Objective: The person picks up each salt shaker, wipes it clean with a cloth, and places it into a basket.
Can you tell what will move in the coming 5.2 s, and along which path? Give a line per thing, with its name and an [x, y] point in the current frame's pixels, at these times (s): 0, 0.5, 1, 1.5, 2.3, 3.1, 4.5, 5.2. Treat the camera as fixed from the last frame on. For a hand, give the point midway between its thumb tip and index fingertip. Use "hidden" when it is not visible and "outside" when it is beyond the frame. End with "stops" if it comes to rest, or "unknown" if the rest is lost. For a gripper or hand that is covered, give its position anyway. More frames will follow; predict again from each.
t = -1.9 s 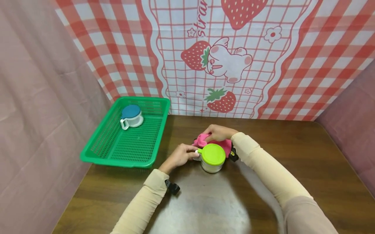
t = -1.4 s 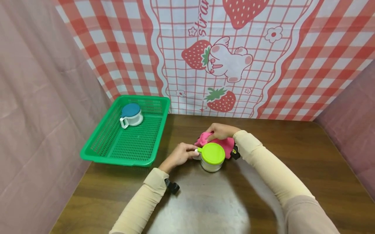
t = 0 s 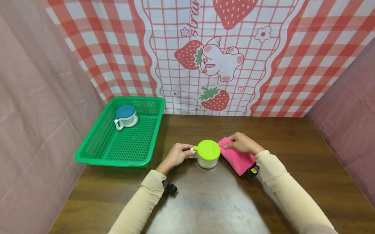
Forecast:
pink cloth with black trim: [237, 157] [241, 164] [240, 164] [240, 162] [238, 156] [234, 155] [230, 145] [226, 152]
right hand: [228, 148] [231, 152] [231, 150] [232, 147] [229, 138] [221, 144] [205, 147] [211, 141]

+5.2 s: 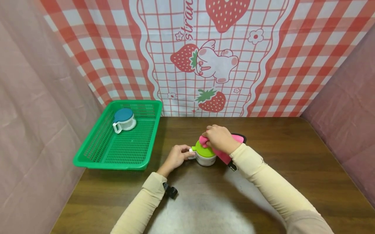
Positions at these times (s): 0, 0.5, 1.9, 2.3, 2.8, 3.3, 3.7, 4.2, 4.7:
salt shaker with lime green lid: [204, 153] [205, 152] [204, 154] [202, 154] [202, 162] [204, 159] [204, 157] [206, 153] [206, 153]
pink cloth with black trim: [223, 153] [228, 155] [231, 168] [223, 169] [214, 161] [212, 154] [213, 150] [223, 150] [232, 158]
right hand: [208, 142] [215, 142] [215, 154] [207, 155] [203, 150] [202, 145] [203, 139] [213, 138] [220, 142]

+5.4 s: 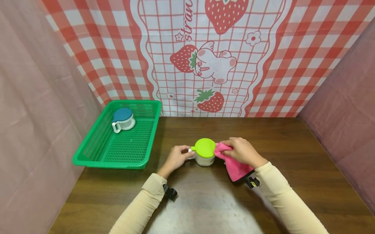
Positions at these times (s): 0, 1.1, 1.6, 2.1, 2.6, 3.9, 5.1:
salt shaker with lime green lid: [204, 152] [204, 153] [202, 150] [199, 145] [193, 137] [176, 122] [156, 114]
pink cloth with black trim: [235, 165] [241, 169] [242, 169] [243, 169] [246, 168] [253, 168] [265, 169]
left hand: [198, 151] [196, 152] [194, 151] [190, 145] [184, 139] [169, 125] [150, 117]
right hand: [224, 148] [230, 152] [230, 152] [232, 152] [236, 150] [243, 150] [254, 151]

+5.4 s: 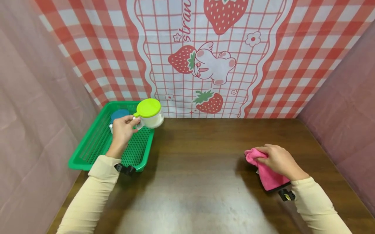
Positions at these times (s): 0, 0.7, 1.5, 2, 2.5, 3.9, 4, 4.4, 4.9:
salt shaker with lime green lid: [150, 113] [139, 108] [138, 111] [140, 113] [142, 116] [141, 121] stops
pink cloth with black trim: [267, 173] [276, 174] [279, 181] [277, 183] [276, 183] [275, 175] stops
left hand: [143, 116] [132, 112] [133, 113] [136, 116] [138, 117] [138, 120] [138, 120] [139, 122] [139, 124]
right hand: [257, 154] [265, 156] [269, 162] [267, 168] [266, 167] [270, 163] [271, 163] [272, 165] [273, 162]

